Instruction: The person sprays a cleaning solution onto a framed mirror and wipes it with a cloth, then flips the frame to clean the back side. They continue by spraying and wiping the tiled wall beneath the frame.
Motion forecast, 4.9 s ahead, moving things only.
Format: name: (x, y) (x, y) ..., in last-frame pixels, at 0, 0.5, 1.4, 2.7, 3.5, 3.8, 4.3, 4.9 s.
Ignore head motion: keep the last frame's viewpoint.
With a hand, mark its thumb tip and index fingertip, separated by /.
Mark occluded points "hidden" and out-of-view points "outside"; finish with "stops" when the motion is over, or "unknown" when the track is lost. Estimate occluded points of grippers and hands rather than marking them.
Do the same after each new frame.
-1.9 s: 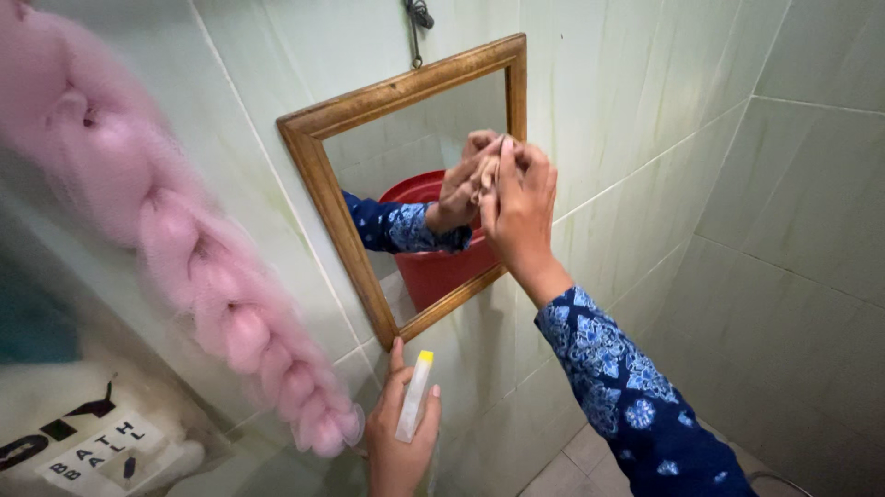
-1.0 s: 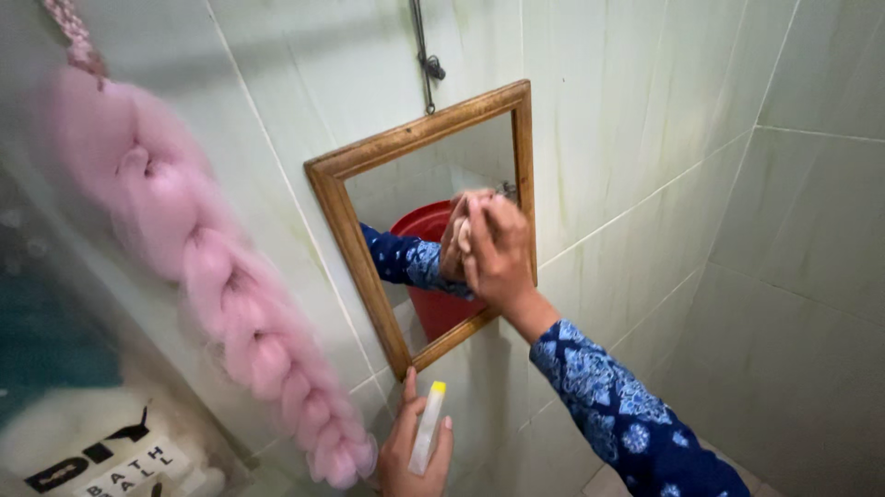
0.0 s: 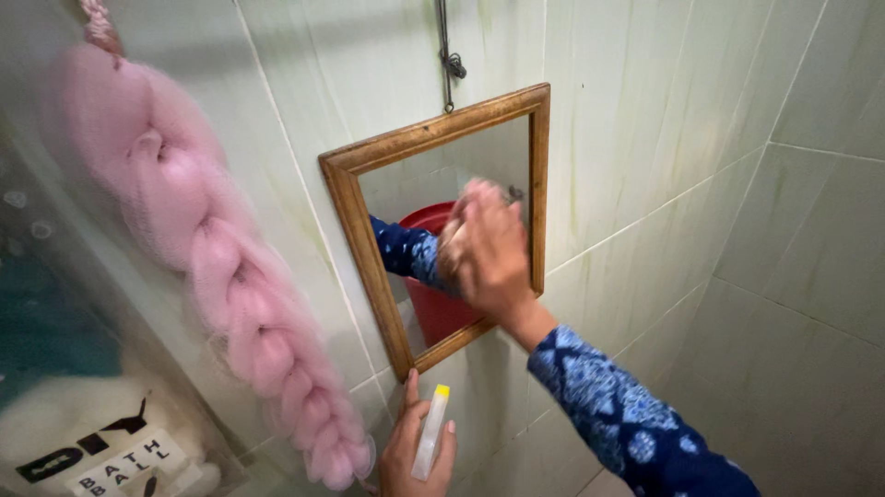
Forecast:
beige cloth: (466, 237) (415, 265) (400, 246) (518, 158) (489, 212) (473, 238) (487, 260) (438, 313)
small spray bottle with yellow top: (430, 432) (434, 439) (440, 434) (448, 436) (449, 437) (446, 437) (448, 443) (446, 446)
left hand: (447, 427)/(431, 405) (450, 432)/(433, 408) (457, 429)/(437, 405) (467, 433)/(448, 413) (466, 435)/(447, 413) (465, 436)/(446, 411) (467, 441)/(448, 417) (463, 444)/(445, 421)
right hand: (463, 248)/(473, 203) (418, 268)/(411, 233) (404, 251)/(399, 212) (519, 171)/(537, 125) (489, 225)/(498, 178) (474, 254)/(485, 209) (491, 270)/(498, 232) (444, 325)/(438, 293)

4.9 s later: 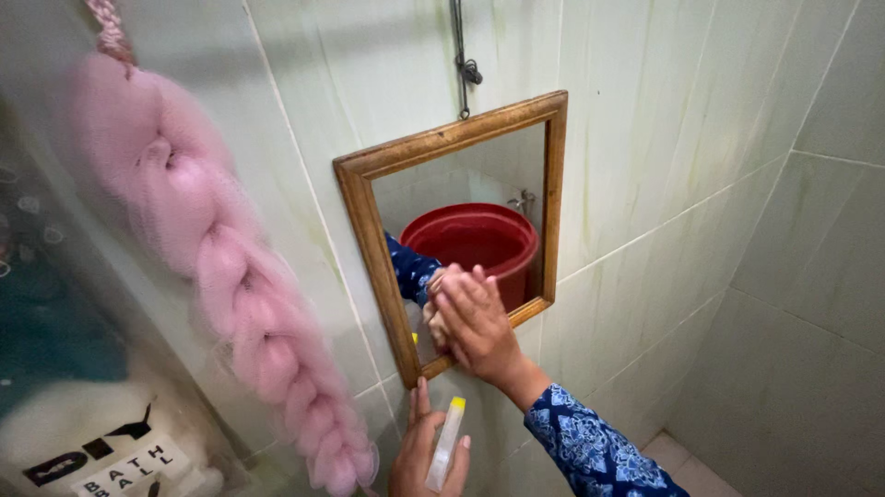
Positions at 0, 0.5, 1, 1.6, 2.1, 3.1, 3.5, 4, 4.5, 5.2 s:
beige cloth: (441, 311) (435, 303) (427, 285) (412, 305) (418, 312) (429, 347) (431, 348) (482, 312) (499, 302) (498, 304)
small spray bottle with yellow top: (445, 443) (446, 445) (442, 441) (442, 445) (445, 450) (431, 459) (425, 454) (432, 454) stops
left hand: (463, 441)/(445, 417) (464, 442)/(444, 417) (460, 442)/(442, 417) (459, 442)/(442, 419) (459, 452)/(443, 430) (451, 458)/(436, 435) (445, 450)/(430, 429) stops
right hand: (447, 322)/(441, 290) (441, 314)/(433, 282) (431, 312)/(418, 283) (418, 332)/(403, 304) (426, 322)/(413, 295) (437, 359)/(427, 328) (443, 356)/(433, 327) (486, 318)/(492, 286) (505, 309)/(516, 276) (504, 310)/(515, 278)

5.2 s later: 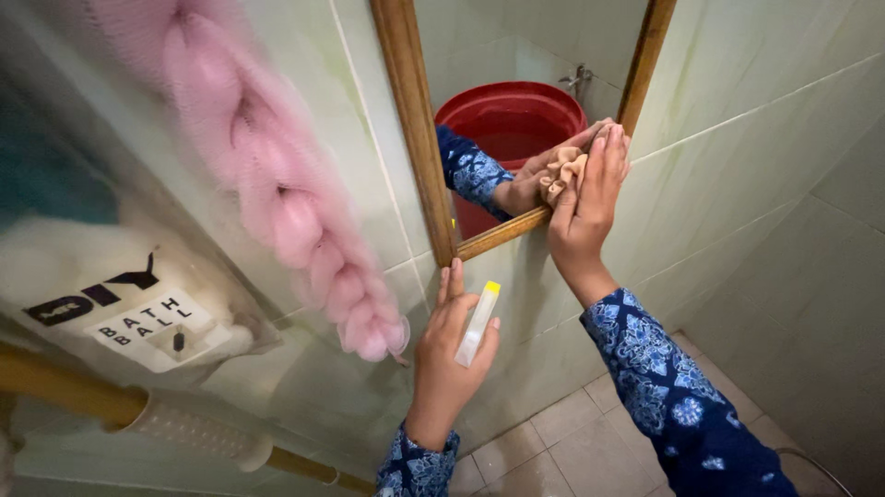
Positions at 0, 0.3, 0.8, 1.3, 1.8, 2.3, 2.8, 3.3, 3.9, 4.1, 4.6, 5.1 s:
beige cloth: (568, 170) (486, 208) (563, 177) (458, 192) (455, 200) (446, 124) (392, 149) (349, 108) (368, 88) outside outside outside
small spray bottle with yellow top: (477, 324) (477, 325) (478, 325) (474, 327) (471, 330) (467, 336) (468, 341) (470, 343) (477, 326) (486, 319) stops
left hand: (493, 322)/(479, 300) (491, 322)/(479, 299) (495, 323)/(482, 304) (491, 325)/(479, 302) (484, 329)/(472, 306) (482, 336)/(469, 313) (485, 343)/(471, 316) (484, 345)/(469, 316) (492, 332)/(479, 306) (499, 329)/(488, 303) stops
right hand: (574, 178)/(599, 135) (496, 218)/(497, 181) (570, 187)/(593, 139) (467, 211)/(448, 176) (462, 226)/(445, 197) (460, 145)/(440, 103) (387, 146)/(380, 115) (352, 110)/(334, 50) (369, 103)/(357, 51) outside outside outside

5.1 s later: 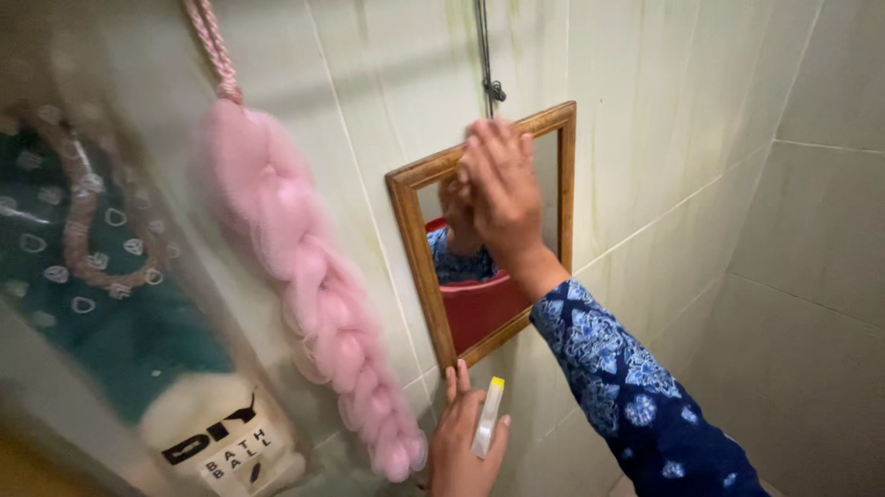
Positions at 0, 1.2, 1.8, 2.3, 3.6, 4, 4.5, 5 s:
beige cloth: (469, 173) (555, 135) (548, 259) (548, 232) (526, 317) (535, 309) (512, 331) (503, 344)
right hand: (472, 167)/(470, 133) (566, 127)/(572, 97) (552, 258)/(561, 230) (549, 230)/(566, 205) (526, 326)/(529, 309) (538, 317)/(539, 295) (514, 338)/(515, 321) (505, 350)/(503, 333)

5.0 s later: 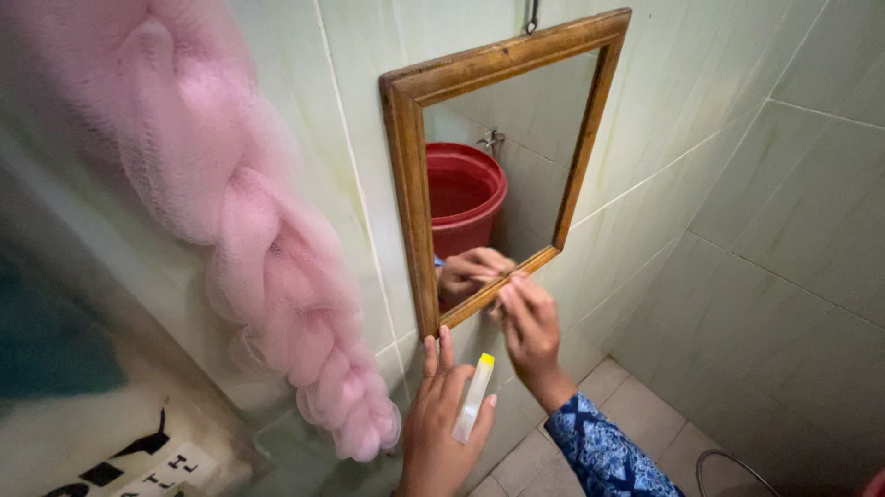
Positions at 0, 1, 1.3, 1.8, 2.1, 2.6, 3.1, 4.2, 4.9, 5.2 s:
wooden framed mirror: (499, 174) (499, 174) (499, 174) (499, 174) (499, 174) (499, 174) (499, 174) (499, 174) (557, 253) (673, 169)
beige cloth: (503, 298) (481, 307) (459, 330) (396, 277) (380, 297) (405, 327) (437, 335) (556, 285) (635, 382) (682, 395)
small spray bottle with yellow top: (473, 398) (447, 422) (441, 428) (444, 472) (435, 479) (414, 487) (418, 486) (459, 410) outside outside
left hand: (491, 400)/(472, 376) (468, 421)/(451, 392) (461, 428)/(445, 407) (463, 475)/(443, 455) (450, 487)/(428, 463) (432, 490)/(413, 470) (432, 489)/(415, 473) (480, 412)/(470, 384) outside outside
right hand: (504, 304)/(506, 286) (477, 319)/(475, 301) (453, 341)/(454, 330) (389, 284)/(389, 271) (371, 299)/(370, 290) (398, 342)/(392, 328) (433, 341)/(433, 332) (560, 283)/(572, 251) (627, 360)/(648, 328) (701, 371)/(708, 355)

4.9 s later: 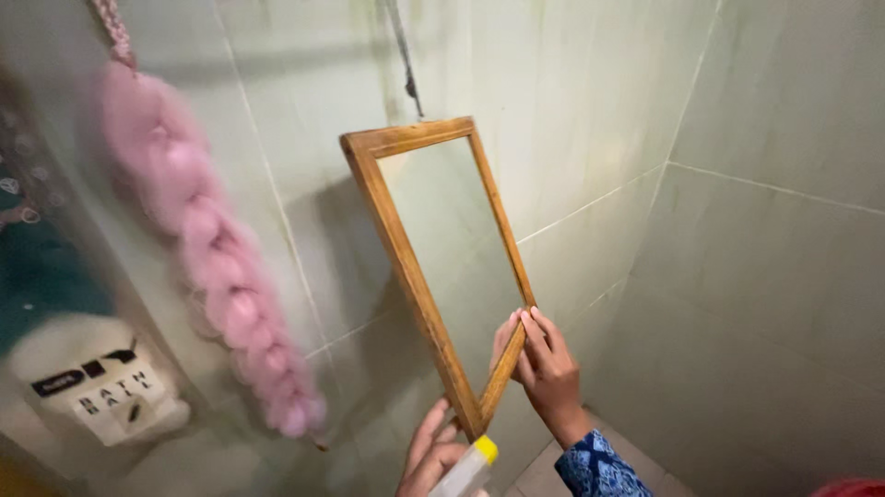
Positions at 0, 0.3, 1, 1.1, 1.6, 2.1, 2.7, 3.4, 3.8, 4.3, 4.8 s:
wooden framed mirror: (449, 262) (514, 204) (444, 224) (438, 230) (435, 239) (423, 246) (429, 239) stops
beige cloth: (524, 356) (544, 352) (452, 394) (440, 399) (425, 394) (413, 392) (463, 405) (424, 340) (452, 321) (472, 312) (487, 378)
small spray bottle with yellow top: (465, 469) (494, 489) outside outside outside (357, 485) outside (396, 469) (428, 391) (449, 389) (484, 441)
left hand: (485, 474)/(473, 457) (500, 478)/(495, 480) outside outside outside (373, 484)/(367, 469) outside/(369, 486) (410, 471)/(402, 461) (443, 386)/(432, 369) (459, 383)/(449, 375) (493, 425)/(487, 416)
right hand: (520, 343)/(524, 313) (554, 333)/(556, 321) (463, 346)/(449, 362) (450, 351)/(437, 367) (434, 350)/(422, 363) (419, 348)/(405, 361) (478, 376)/(466, 376) (426, 345)/(429, 329) (457, 331)/(454, 313) (478, 320)/(476, 303) (494, 392)/(495, 370)

